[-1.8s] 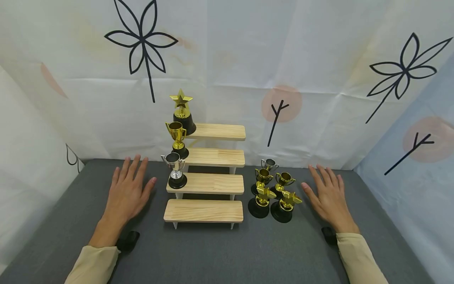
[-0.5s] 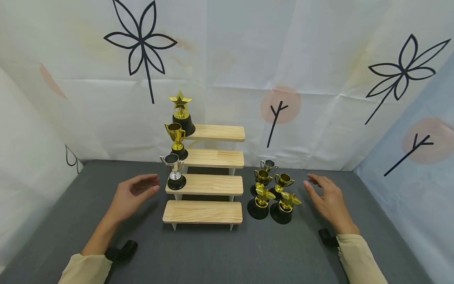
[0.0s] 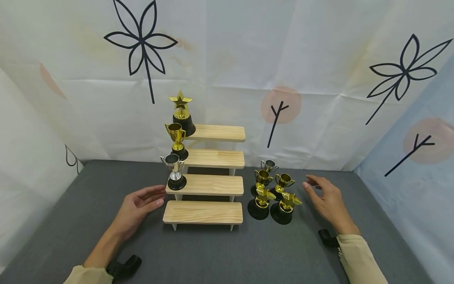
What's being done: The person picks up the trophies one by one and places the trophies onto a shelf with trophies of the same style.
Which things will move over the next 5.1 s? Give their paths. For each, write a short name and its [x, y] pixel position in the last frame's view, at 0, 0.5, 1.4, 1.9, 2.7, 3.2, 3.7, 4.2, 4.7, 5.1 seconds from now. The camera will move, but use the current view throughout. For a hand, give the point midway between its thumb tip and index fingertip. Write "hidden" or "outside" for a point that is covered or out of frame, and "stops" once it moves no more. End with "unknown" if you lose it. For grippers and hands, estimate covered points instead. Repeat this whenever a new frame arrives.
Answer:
gold star trophy with black base: [285, 208] [285, 208] [285, 208] [285, 208] [284, 208] [284, 208] [289, 205] [294, 202] [298, 199] [299, 196]
left hand: [161, 194] [164, 209] stops
right hand: [305, 181] [304, 182] [300, 183] [292, 198] [288, 202] [288, 202] [294, 198] [299, 195] [304, 192] [307, 192]

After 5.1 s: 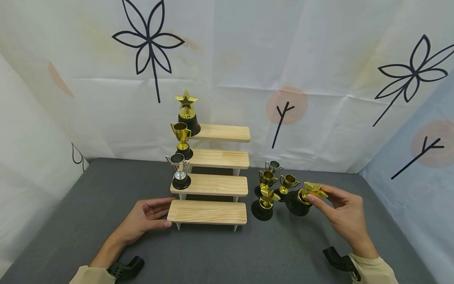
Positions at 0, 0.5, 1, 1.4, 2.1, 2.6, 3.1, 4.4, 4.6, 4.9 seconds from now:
gold star trophy with black base: [304, 198] [304, 191] [300, 182] [292, 177] [277, 161] [263, 149] [252, 136] [226, 118] [223, 118] [220, 117]
right hand: [312, 193] [312, 187] [310, 177] [301, 170] [283, 153] [267, 139] [254, 126] [222, 105] [219, 105] [214, 105]

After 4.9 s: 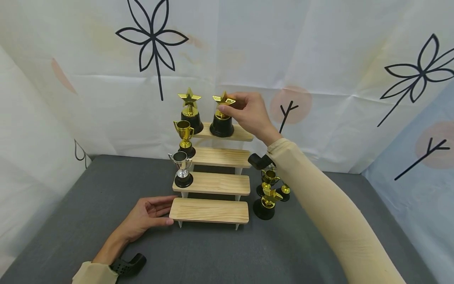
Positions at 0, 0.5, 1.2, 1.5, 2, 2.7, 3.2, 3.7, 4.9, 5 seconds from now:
right hand: [218, 103] [215, 103] [212, 103] [212, 103] [214, 103] [231, 110] [243, 117] [255, 133] [270, 175] [271, 177]

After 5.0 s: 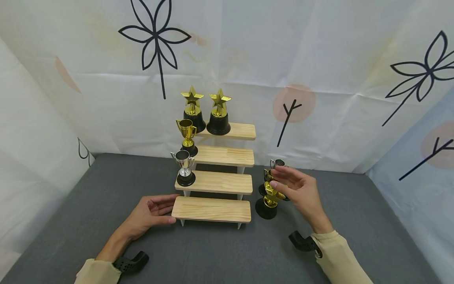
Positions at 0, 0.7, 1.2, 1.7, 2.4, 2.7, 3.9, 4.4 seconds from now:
gold star trophy with black base: [270, 202] [270, 202] [269, 202] [269, 202] [269, 201] [269, 201] [277, 182] [277, 165]
right hand: [274, 176] [274, 189] [271, 193] [271, 196] [270, 196] [271, 195] [279, 173] [279, 156]

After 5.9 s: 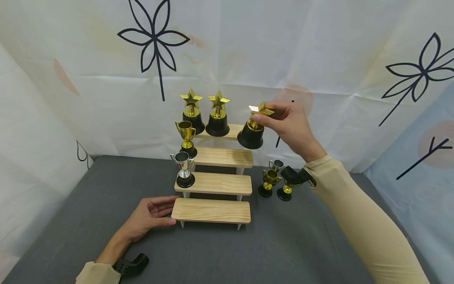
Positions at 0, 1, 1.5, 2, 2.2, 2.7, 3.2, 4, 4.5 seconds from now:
gold star trophy with black base: [255, 126] [246, 121] [245, 119] stops
right hand: [255, 115] [245, 109] [242, 106] [242, 104] [242, 105] [242, 105] [244, 105] [257, 113] [265, 126]

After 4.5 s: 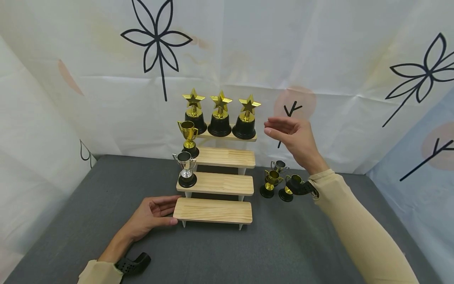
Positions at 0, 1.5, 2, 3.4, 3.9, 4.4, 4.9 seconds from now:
right hand: [267, 126] [286, 160] [291, 166] [291, 179] [291, 183] stops

